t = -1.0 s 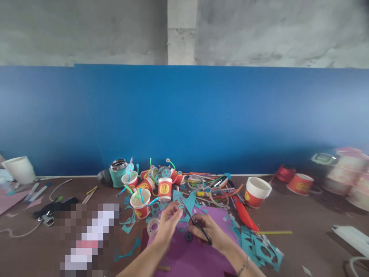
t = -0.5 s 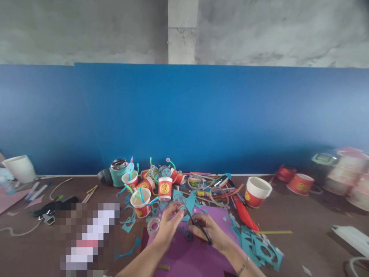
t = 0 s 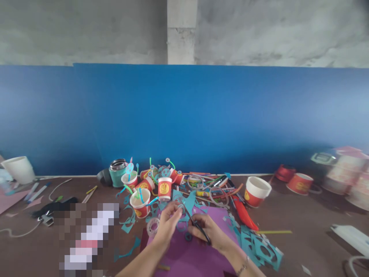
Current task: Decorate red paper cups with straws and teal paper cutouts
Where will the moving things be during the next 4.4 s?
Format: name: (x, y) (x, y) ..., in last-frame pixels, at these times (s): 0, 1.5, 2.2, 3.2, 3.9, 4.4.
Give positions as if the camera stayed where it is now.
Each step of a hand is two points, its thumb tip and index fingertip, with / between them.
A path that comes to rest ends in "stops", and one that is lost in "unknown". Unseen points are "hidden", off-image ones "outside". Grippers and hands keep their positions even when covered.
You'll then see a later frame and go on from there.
left hand: (183, 208)/(180, 217) (183, 208)/(181, 215) (183, 209)/(181, 218) (183, 212)/(180, 217) (182, 216)/(181, 221) (177, 215)/(176, 204)
right hand: (186, 230)/(190, 232) (186, 230)/(190, 231) (187, 229)/(191, 232) (187, 229)/(191, 232) (189, 226)/(194, 227) (189, 222)/(193, 224)

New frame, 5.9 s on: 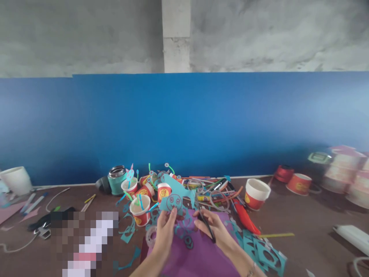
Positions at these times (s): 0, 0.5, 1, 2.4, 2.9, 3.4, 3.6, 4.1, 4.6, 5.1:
teal paper with a drawn face: (174, 202) (183, 205) (183, 208) (183, 208) (180, 205) (182, 207) stops
long teal paper strip: hidden hidden hidden (194, 199) (177, 171) (167, 172) stops
left hand: (178, 208)/(177, 215) (184, 213)/(181, 223) (185, 212)/(184, 224) (185, 213)/(179, 221) (180, 210)/(173, 221) (183, 210)/(181, 219) stops
right hand: (194, 221)/(194, 218) (189, 228)/(190, 226) (191, 227)/(197, 232) (190, 228)/(193, 231) (194, 226)/(200, 231) (190, 227)/(191, 228) (189, 228)/(192, 230) (190, 228)/(192, 230) (189, 226)/(195, 231) (189, 226)/(196, 231)

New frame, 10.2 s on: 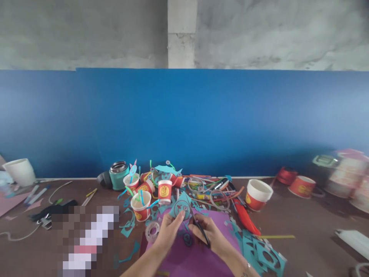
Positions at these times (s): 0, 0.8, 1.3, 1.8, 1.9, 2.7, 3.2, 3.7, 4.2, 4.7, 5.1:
left hand: (185, 212)/(186, 222) (182, 209)/(172, 226) (184, 210)/(171, 227) (183, 210)/(173, 226) (182, 209)/(174, 226) (180, 208)/(174, 222) (182, 209)/(177, 221) (180, 208)/(171, 221) (181, 208)/(176, 221) stops

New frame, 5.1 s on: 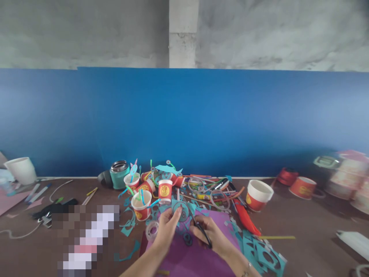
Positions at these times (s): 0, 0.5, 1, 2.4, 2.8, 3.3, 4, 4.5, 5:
left hand: (181, 208)/(176, 220) (180, 207)/(176, 220) (181, 208)/(177, 221) (186, 211)/(182, 217) (184, 209)/(181, 215) (182, 207)/(179, 215) (187, 212)/(183, 220) stops
right hand: (187, 229)/(193, 233) (186, 229)/(194, 234) (186, 228)/(190, 234) (186, 230)/(189, 237) (186, 229)/(189, 237) (187, 232)/(183, 224) (187, 229)/(184, 227) (188, 231)/(186, 234) (187, 228)/(191, 235)

